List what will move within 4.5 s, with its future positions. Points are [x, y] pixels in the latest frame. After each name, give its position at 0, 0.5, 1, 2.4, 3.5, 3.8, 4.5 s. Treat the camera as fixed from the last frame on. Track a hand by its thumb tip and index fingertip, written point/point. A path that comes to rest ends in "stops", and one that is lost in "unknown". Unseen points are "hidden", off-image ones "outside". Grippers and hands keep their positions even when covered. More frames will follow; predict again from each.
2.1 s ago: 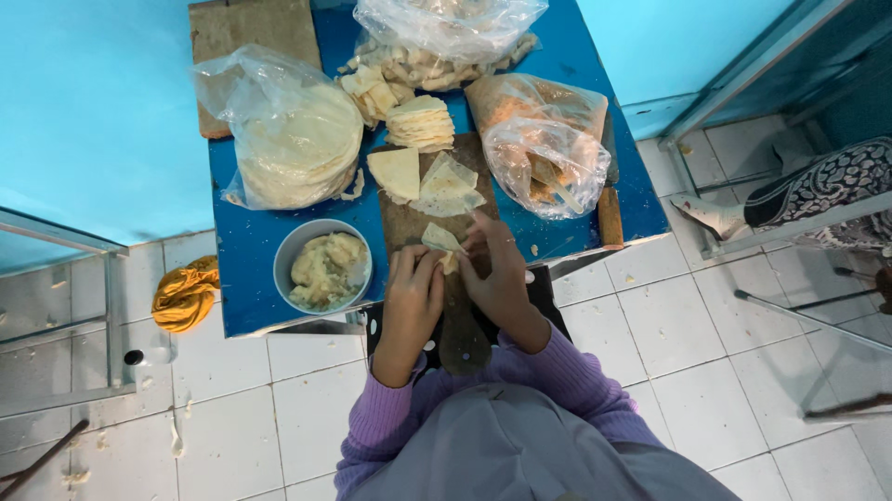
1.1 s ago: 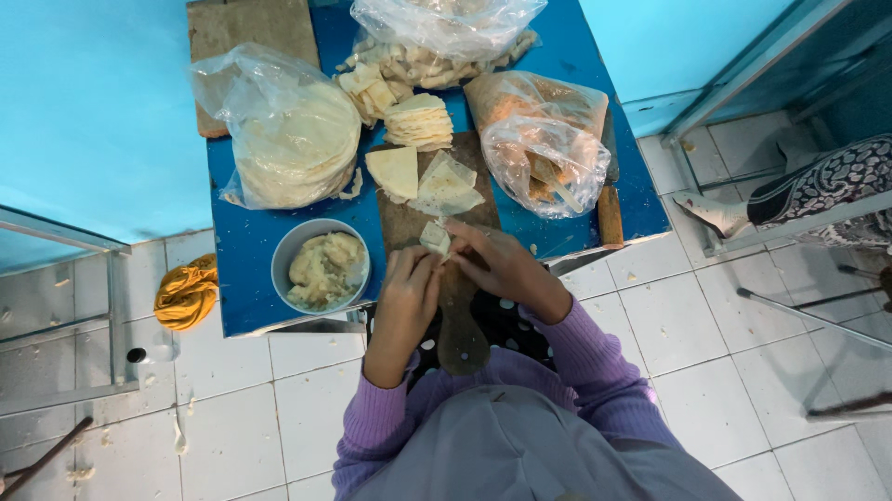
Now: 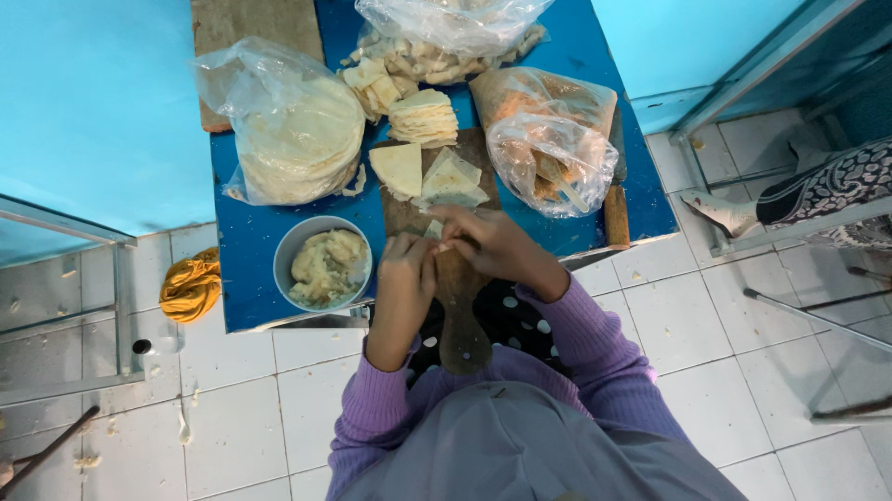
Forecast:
left hand: [431, 253]/[436, 245] [425, 250]/[424, 237] [415, 232]/[410, 211] [438, 224]/[423, 210] [442, 222]/[416, 193] [438, 219]/[421, 211] [438, 215]/[424, 212]
right hand: [449, 245]/[430, 211] [439, 244]/[425, 211] [440, 242]/[424, 203] [515, 99]/[520, 36] [578, 207]/[588, 201] [573, 217]/[589, 208] [588, 213]/[603, 206]

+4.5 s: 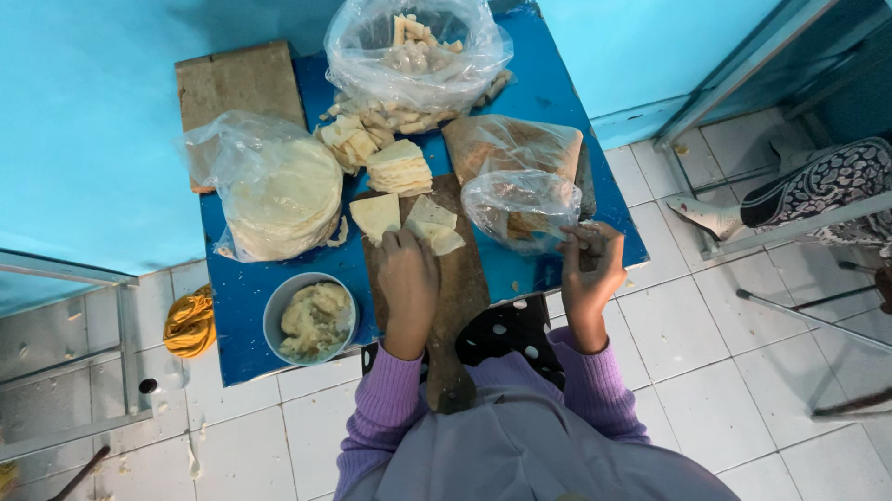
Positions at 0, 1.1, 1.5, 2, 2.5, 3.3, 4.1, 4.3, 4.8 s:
thin triangular pastry wrapper: [436, 228] [435, 287] [431, 286] [432, 284] [440, 278] [431, 275] [422, 274] stops
small plastic spoon: [552, 227] [495, 274] [466, 285] [474, 275] [527, 239] stops
left hand: [426, 244]/[412, 241] [425, 301]/[408, 272] [422, 301]/[408, 278] [423, 302]/[410, 278] [433, 307]/[434, 291] [440, 310]/[442, 294] [443, 314]/[439, 296] stops
right hand: [573, 234]/[586, 227] [536, 275]/[550, 261] [501, 290]/[516, 272] [522, 285]/[539, 268] [517, 260]/[544, 233] [463, 297]/[474, 266] [458, 301]/[450, 270] [459, 307]/[450, 276] [453, 305]/[442, 284]

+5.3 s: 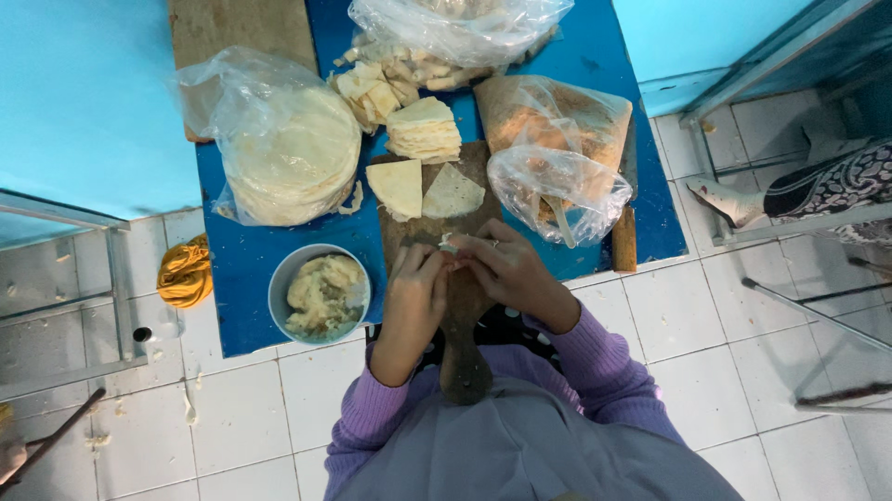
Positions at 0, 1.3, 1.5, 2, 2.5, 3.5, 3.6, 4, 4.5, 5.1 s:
thin triangular pastry wrapper: [449, 246] [443, 240] [445, 236] [447, 226] [457, 250] hidden hidden hidden hidden hidden
thin triangular pastry wrapper: [452, 193] [452, 193] [452, 193] [452, 193] [452, 193] [456, 176] [455, 176] [456, 178] [444, 251] [426, 309]
small plastic spoon: [562, 220] [562, 220] [562, 220] [562, 220] [562, 220] [562, 220] [562, 220] [551, 208] [568, 207] [568, 199]
left hand: [443, 269]/[446, 259] [443, 257]/[443, 243] [442, 249]/[442, 238] [428, 243]/[427, 219] [471, 259]/[439, 215] [431, 188]/[425, 173] [435, 193]/[430, 173] [440, 174]/[439, 151] [428, 254]/[412, 222] outside/[524, 453]
right hand: [465, 263]/[455, 238] [467, 252]/[448, 226] [468, 256]/[453, 226] [462, 236]/[466, 197] [474, 262]/[478, 211] [558, 201]/[575, 161] [562, 214]/[582, 187] [546, 212]/[567, 181] [577, 206]/[588, 187] [582, 204]/[591, 188]

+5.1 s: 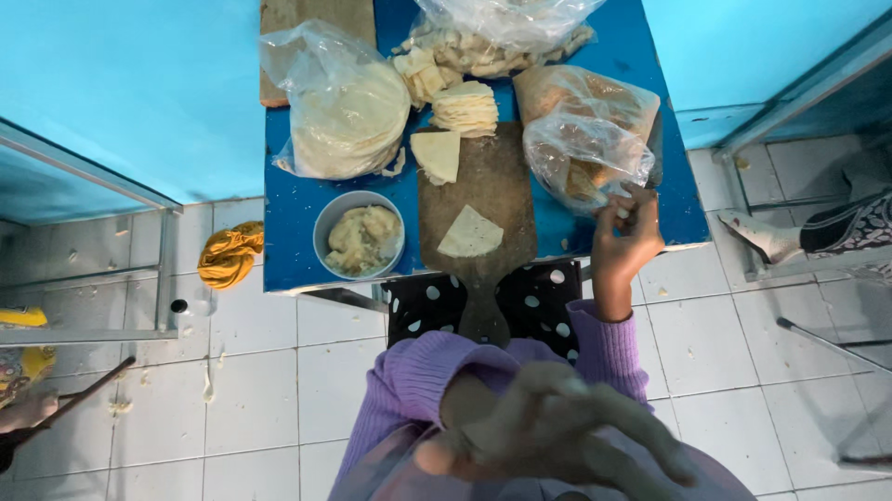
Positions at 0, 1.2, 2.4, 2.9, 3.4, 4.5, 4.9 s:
small plastic spoon: [602, 186] [599, 202] [545, 209] [604, 195] stops
left hand: [418, 420]/[553, 367] [463, 242]/[443, 222] [455, 245]/[442, 219] [461, 246]/[466, 235] [471, 251]/[474, 237] [469, 247]/[468, 236] [466, 237]/[465, 229]
right hand: [614, 202]/[624, 185] [639, 215]/[652, 200] [577, 228]/[613, 216] [541, 225]/[555, 208] [490, 239]/[506, 201] [487, 250]/[477, 212] [479, 233]/[471, 198]

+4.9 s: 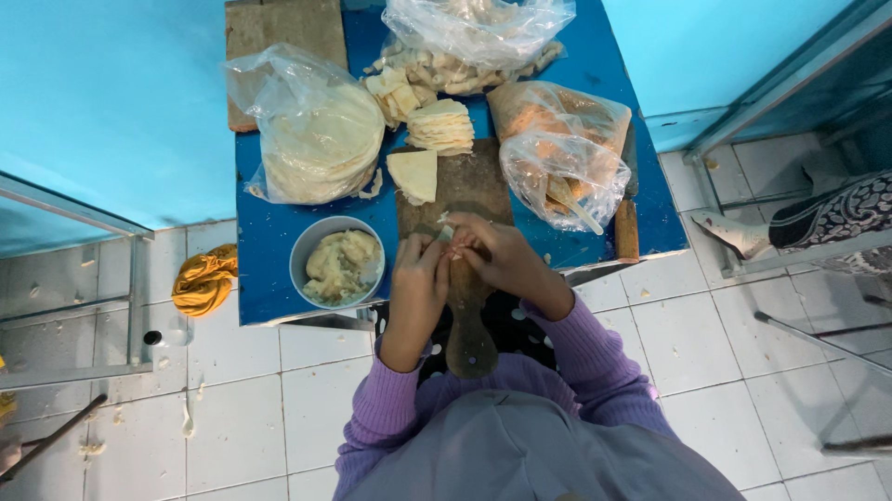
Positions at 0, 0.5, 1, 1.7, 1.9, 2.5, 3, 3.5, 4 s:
thin triangular pastry wrapper: [446, 237] [446, 237] [443, 232] [439, 228] [439, 222] [476, 250] hidden hidden hidden
small stack of triangular wrappers: [414, 173] [414, 173] [414, 173] [414, 173] [414, 173] [414, 173] [414, 173] [410, 176] [440, 230]
left hand: [446, 257]/[445, 249] [444, 264]/[443, 257] [442, 248]/[440, 241] [431, 233]/[430, 222] [428, 232]/[425, 209] [476, 256]/[437, 219] [463, 248]/[432, 216] [428, 246]/[423, 232] [436, 245]/[444, 238]
right hand: [460, 252]/[449, 217] [460, 256]/[448, 222] [454, 249]/[444, 219] [458, 240]/[443, 210] [449, 226]/[432, 193] [488, 257]/[469, 202] [508, 76]/[511, 30] [430, 181]/[393, 136] [447, 264]/[455, 216]

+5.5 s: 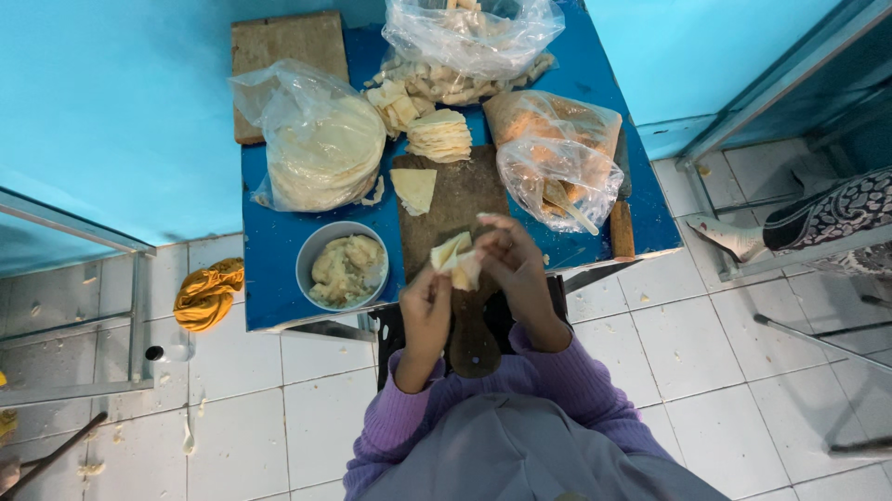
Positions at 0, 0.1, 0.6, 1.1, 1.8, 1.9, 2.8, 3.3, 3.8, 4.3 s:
small stack of triangular wrappers: [454, 260] [446, 263] [435, 261] [447, 255] [457, 266] [458, 266] [446, 271] [444, 272] [450, 262] [450, 262]
thin triangular pastry wrapper: [470, 266] [478, 246] [461, 201] [472, 202] [472, 202] [472, 202] [472, 202] hidden hidden hidden
thin triangular pastry wrapper: hidden hidden hidden hidden hidden hidden [505, 173] [469, 200] stops
left hand: [449, 268]/[453, 263] [435, 266]/[446, 259] [420, 271]/[433, 262] [425, 275]/[445, 253] [454, 274]/[455, 260] [461, 278]/[456, 254] [435, 272]/[443, 269] [434, 273]/[441, 264] [425, 278]/[448, 272] [435, 279]/[451, 270]
right hand: [479, 258]/[484, 221] [498, 239]/[501, 214] [462, 225]/[459, 190] [455, 287]/[464, 254] [469, 274]/[475, 228] [469, 274]/[478, 228] [510, 184]/[524, 155] [480, 224]/[471, 201] [445, 285]/[449, 252] [452, 278]/[458, 252]

